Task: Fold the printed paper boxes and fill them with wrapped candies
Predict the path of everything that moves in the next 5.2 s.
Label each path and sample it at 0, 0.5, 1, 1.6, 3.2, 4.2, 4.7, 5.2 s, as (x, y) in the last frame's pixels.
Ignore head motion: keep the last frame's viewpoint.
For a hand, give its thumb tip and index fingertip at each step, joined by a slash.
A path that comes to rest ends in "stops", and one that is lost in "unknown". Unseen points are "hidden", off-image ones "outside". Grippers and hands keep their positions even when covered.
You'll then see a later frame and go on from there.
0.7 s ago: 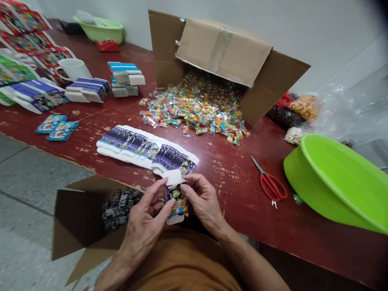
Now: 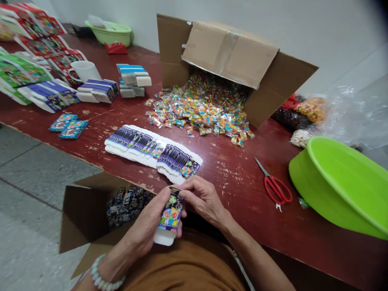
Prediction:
purple printed paper box: (170, 214) (173, 208) (173, 210) (169, 213) (172, 222) (170, 223) (150, 229) (148, 221)
colorful wrapped candy: hidden hidden hidden hidden hidden hidden (233, 139) (210, 151)
left hand: (173, 187)/(182, 192) (170, 184)/(183, 182) (176, 187)/(184, 182) (172, 192)/(182, 183) (182, 203)/(179, 184) (174, 192)/(177, 181) (149, 217)/(145, 210) (153, 217)/(155, 205)
right hand: (181, 192)/(180, 194) (179, 190)/(183, 193) (178, 192)/(183, 194) (176, 193)/(178, 196) (177, 195)/(181, 199) (165, 219)/(165, 203) (231, 134)/(239, 128) (213, 149)/(210, 151)

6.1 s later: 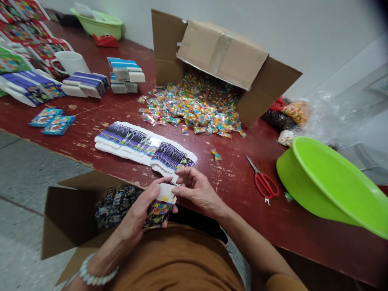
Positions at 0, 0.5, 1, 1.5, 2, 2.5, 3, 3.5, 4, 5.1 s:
purple printed paper box: (159, 208) (160, 209) (159, 212) (157, 212) (124, 205) hidden hidden hidden hidden hidden
purple printed paper box: (186, 163) (186, 163) (186, 163) (186, 163) (186, 163) (188, 166) (179, 205) (169, 195) (178, 189) (174, 202)
left hand: (163, 184)/(172, 180) (168, 190)/(170, 181) (158, 180)/(176, 180) (161, 186)/(171, 180) (124, 186)/(118, 179) (144, 187)/(136, 171) (181, 201)/(194, 204) (182, 194)/(180, 199) (182, 196)/(168, 172) (171, 179)/(183, 198)
right hand: (173, 192)/(178, 175) (166, 197)/(165, 191) (166, 194)/(166, 197) (151, 245)/(157, 192) (166, 190)/(180, 156) (189, 164)/(198, 158) (188, 175)/(187, 173) (178, 192)/(178, 182) (183, 182)/(187, 172) (178, 185)/(176, 184)

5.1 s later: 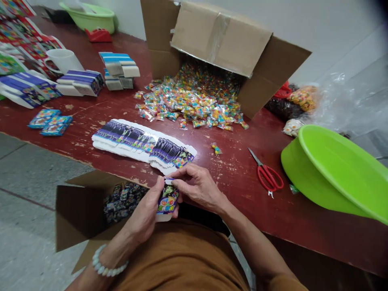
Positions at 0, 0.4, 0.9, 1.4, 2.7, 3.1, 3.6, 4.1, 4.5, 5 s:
purple printed paper box: (168, 200) (169, 197) (163, 214) (134, 225) (157, 208) (160, 206) (154, 211) (156, 211) (154, 212) (131, 205)
colorful wrapped candy: (216, 149) (216, 149) (205, 156) (192, 164) (160, 199) hidden hidden hidden hidden hidden
left hand: (166, 175)/(180, 194) (168, 180)/(181, 184) (168, 198)/(170, 192) (139, 227)/(142, 218) (162, 188)/(167, 177) (163, 189)/(167, 177) (157, 188)/(166, 178) (151, 180)/(174, 177) (158, 184)/(168, 175) (128, 181)/(135, 176)
right hand: (174, 182)/(172, 180) (175, 179)/(176, 182) (202, 151)/(201, 149) (192, 166)/(188, 162) (162, 200)/(164, 183) (163, 198)/(164, 188) (163, 194)/(167, 194) (158, 195)/(165, 196) (147, 234)/(156, 197) (149, 210)/(158, 162)

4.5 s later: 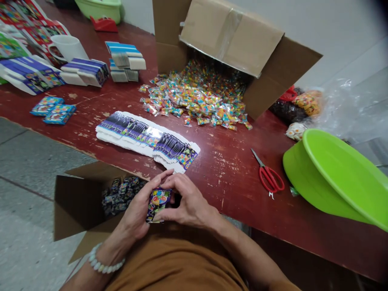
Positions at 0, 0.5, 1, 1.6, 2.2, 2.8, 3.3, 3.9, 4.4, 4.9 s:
purple printed paper box: (158, 205) (135, 197) hidden hidden hidden hidden hidden hidden hidden hidden
purple printed paper box: (187, 157) (187, 157) (187, 157) (176, 193) (175, 182) (172, 194) (165, 197) (166, 197) (153, 210) (145, 199)
colorful wrapped candy: hidden hidden hidden hidden hidden hidden hidden hidden (199, 122) (201, 137)
left hand: (162, 178)/(171, 170) (132, 173)/(138, 169) (140, 178)/(129, 160) (187, 195)/(189, 197) (179, 185)/(161, 162) (172, 178)/(172, 177) (167, 172)/(177, 178) (165, 173)/(176, 170) (154, 197)/(151, 193) (153, 196)/(156, 188)
right hand: (151, 226)/(160, 191) (153, 203)/(163, 156) (195, 151)/(201, 150) (185, 171)/(179, 163) (179, 170)/(183, 160) (177, 176)/(181, 170) (172, 178)/(174, 182) (170, 186)/(172, 192) (197, 125)/(199, 118) (200, 135)/(201, 129)

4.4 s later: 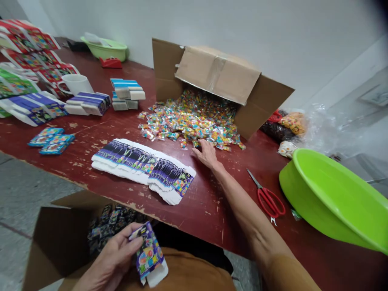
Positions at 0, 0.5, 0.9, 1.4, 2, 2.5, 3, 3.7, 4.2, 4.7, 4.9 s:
purple printed paper box: (149, 253) (140, 239) (161, 234) (158, 246) (153, 247) (80, 238) hidden hidden hidden hidden hidden
purple printed paper box: (182, 183) (182, 183) (182, 183) (182, 183) (182, 183) (182, 183) (188, 184) (165, 227) (168, 219) (171, 229) (169, 228)
colorful wrapped candy: (196, 145) (198, 163) (167, 210) hidden hidden hidden hidden hidden hidden hidden hidden
left hand: (150, 235)/(147, 228) (149, 233)/(152, 222) (170, 231)/(171, 212) (165, 215)/(173, 217) (156, 204)/(175, 202) (90, 209)/(99, 204) unknown
right hand: (194, 149)/(196, 142) (197, 162)/(198, 155) (170, 208)/(170, 206) (165, 224)/(163, 220) (161, 229)/(162, 229) (185, 186)/(190, 171) (200, 173)/(202, 175) (182, 208)/(180, 190) (176, 205)/(181, 190) (173, 206)/(178, 208) (172, 206)/(175, 194)

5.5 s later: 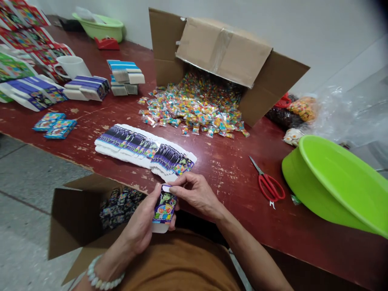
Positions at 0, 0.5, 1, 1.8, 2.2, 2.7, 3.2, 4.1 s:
purple printed paper box: (164, 209) (165, 206) (162, 224) (155, 212) (147, 216) (146, 222) (143, 222) (140, 218)
left hand: (165, 183)/(176, 200) (164, 185)/(174, 199) (162, 210)/(164, 202) (163, 211)/(163, 198) (160, 204)/(163, 197) (157, 197)/(164, 189) (149, 190)/(164, 186) (146, 191)/(154, 183)
right hand: (170, 187)/(172, 192) (171, 188)/(173, 193) (202, 141)/(203, 130) (168, 185)/(163, 182) (162, 194)/(159, 195) (157, 201)/(155, 202) (151, 202)/(156, 202) (140, 241)/(140, 195)

